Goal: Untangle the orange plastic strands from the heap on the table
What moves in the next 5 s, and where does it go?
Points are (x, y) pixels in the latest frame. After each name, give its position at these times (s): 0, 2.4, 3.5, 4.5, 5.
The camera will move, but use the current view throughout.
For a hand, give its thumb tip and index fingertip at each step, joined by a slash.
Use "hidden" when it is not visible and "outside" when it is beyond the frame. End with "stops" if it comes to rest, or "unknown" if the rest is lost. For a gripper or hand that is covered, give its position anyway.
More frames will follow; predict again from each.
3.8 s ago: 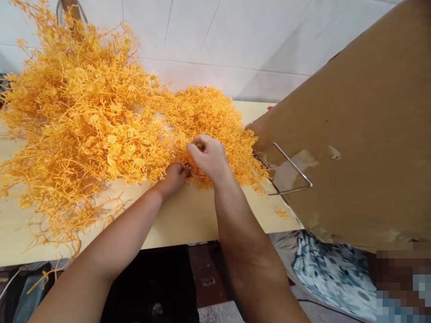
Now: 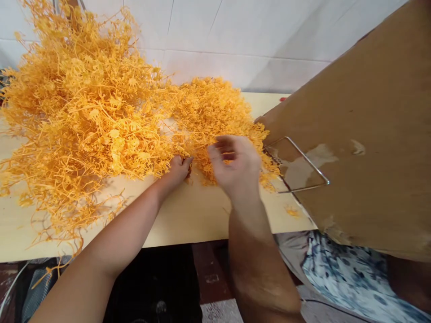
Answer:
orange plastic sprig: hidden (200, 167) (177, 208) (178, 198) (186, 197)
right hand: (211, 149)/(214, 142) (213, 165)/(220, 156) (169, 209)/(173, 196) (173, 246)/(175, 249) (199, 207)/(189, 198)

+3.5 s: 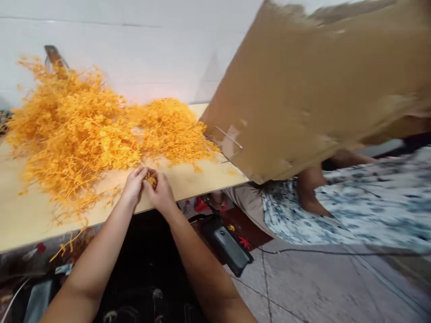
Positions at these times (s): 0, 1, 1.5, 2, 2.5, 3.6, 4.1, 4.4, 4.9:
orange plastic sprig: (150, 179) (148, 171) (155, 172) (151, 174) (149, 176) (156, 173) (157, 177) (153, 175) (140, 216)
right hand: (145, 180)/(147, 173) (149, 200)/(152, 206) (162, 173)/(158, 174) (151, 167)/(153, 173) (148, 172)/(149, 175) (149, 178)/(153, 171) (153, 167)/(152, 175) (149, 175)/(147, 178) (142, 210)/(149, 217)

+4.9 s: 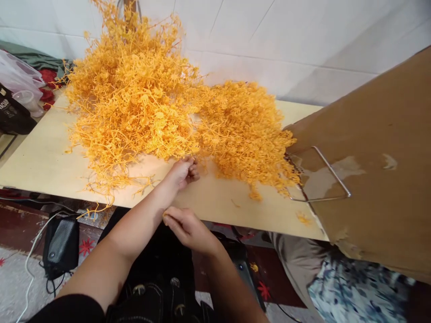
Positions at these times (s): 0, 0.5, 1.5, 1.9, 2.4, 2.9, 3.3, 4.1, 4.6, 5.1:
large tangled heap of orange plastic strands: (131, 100) (131, 100) (122, 94) stops
orange plastic sprig: hidden hidden (187, 154) (187, 156) (200, 163) (200, 161) (195, 164) (185, 190) (199, 174) (195, 167)
left hand: (195, 160)/(196, 164) (186, 164)/(195, 169) (115, 123)/(119, 125) (143, 176)/(146, 174) (203, 156)/(202, 160) (202, 162)/(205, 157) (197, 157)/(204, 157) (194, 153)/(203, 160) (196, 158)/(206, 163) (198, 158)/(209, 162)

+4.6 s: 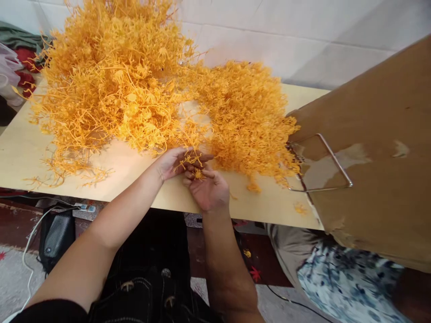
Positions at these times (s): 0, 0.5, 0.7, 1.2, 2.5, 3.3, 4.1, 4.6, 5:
orange plastic sprig: (195, 167) (191, 159) (192, 157) (186, 162) (193, 155) (204, 163) (219, 165) (206, 152) (266, 164)
left hand: (192, 149)/(203, 155) (195, 149)/(206, 154) (195, 149)/(207, 152) (190, 152)/(191, 155) (198, 161)/(188, 164) (198, 147)/(201, 155) (192, 149)/(186, 156) (194, 148)/(187, 154) (189, 143)/(181, 150)
right hand: (202, 172)/(200, 164) (185, 165)/(186, 162) (190, 162)/(187, 162) (184, 170)/(182, 177) (198, 147)/(203, 157) (198, 164)/(196, 163) (220, 155)/(218, 160) (198, 148)/(201, 159) (251, 162)/(252, 172)

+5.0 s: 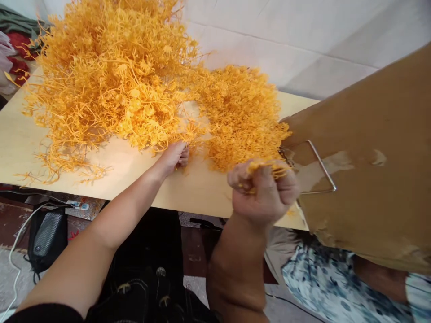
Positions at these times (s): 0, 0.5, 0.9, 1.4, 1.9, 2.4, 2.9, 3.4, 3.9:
large tangled heap of orange plastic strands: (109, 76) (109, 76) (109, 76) (109, 76) (109, 76) (109, 76) (116, 77) stops
orange plastic sprig: (264, 167) (279, 133) (282, 129) hidden hidden hidden hidden hidden hidden
orange plastic sprig: hidden hidden hidden hidden hidden (186, 135) (166, 157) (184, 156) (187, 159)
left hand: (188, 144)/(179, 150) (196, 151)/(187, 156) (195, 153)/(189, 157) (197, 156)/(193, 163) (192, 154)/(192, 160) (168, 156)/(167, 155) (157, 134)/(165, 127) (172, 152)/(175, 153) (185, 156)/(186, 153)
right hand: (251, 164)/(249, 174) (254, 147)/(269, 145) (274, 135)/(279, 140) (209, 124)/(204, 127) (163, 127)/(165, 131) (189, 136)/(184, 136) (175, 172)/(171, 175) (191, 162)/(190, 156) (191, 167)/(189, 159)

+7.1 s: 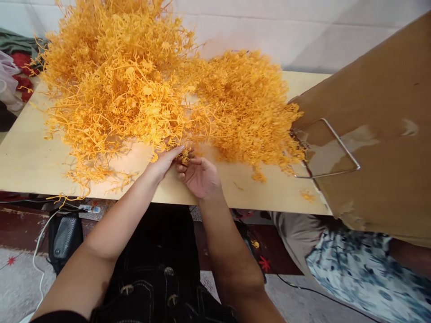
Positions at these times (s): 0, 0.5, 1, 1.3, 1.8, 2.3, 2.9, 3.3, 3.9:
orange plastic sprig: (185, 156) (177, 155) (196, 175) (216, 157) (228, 167) (292, 110) hidden hidden hidden
orange plastic sprig: hidden hidden hidden hidden hidden (191, 150) (190, 151) (177, 158) (183, 158)
left hand: (185, 146)/(190, 149) (181, 146)/(185, 146) (175, 141)/(177, 141) (179, 143)/(182, 144) (182, 145)/(184, 147) (184, 149)/(188, 144) (189, 151)/(193, 146) (175, 141)/(179, 145) (178, 141)/(184, 148)

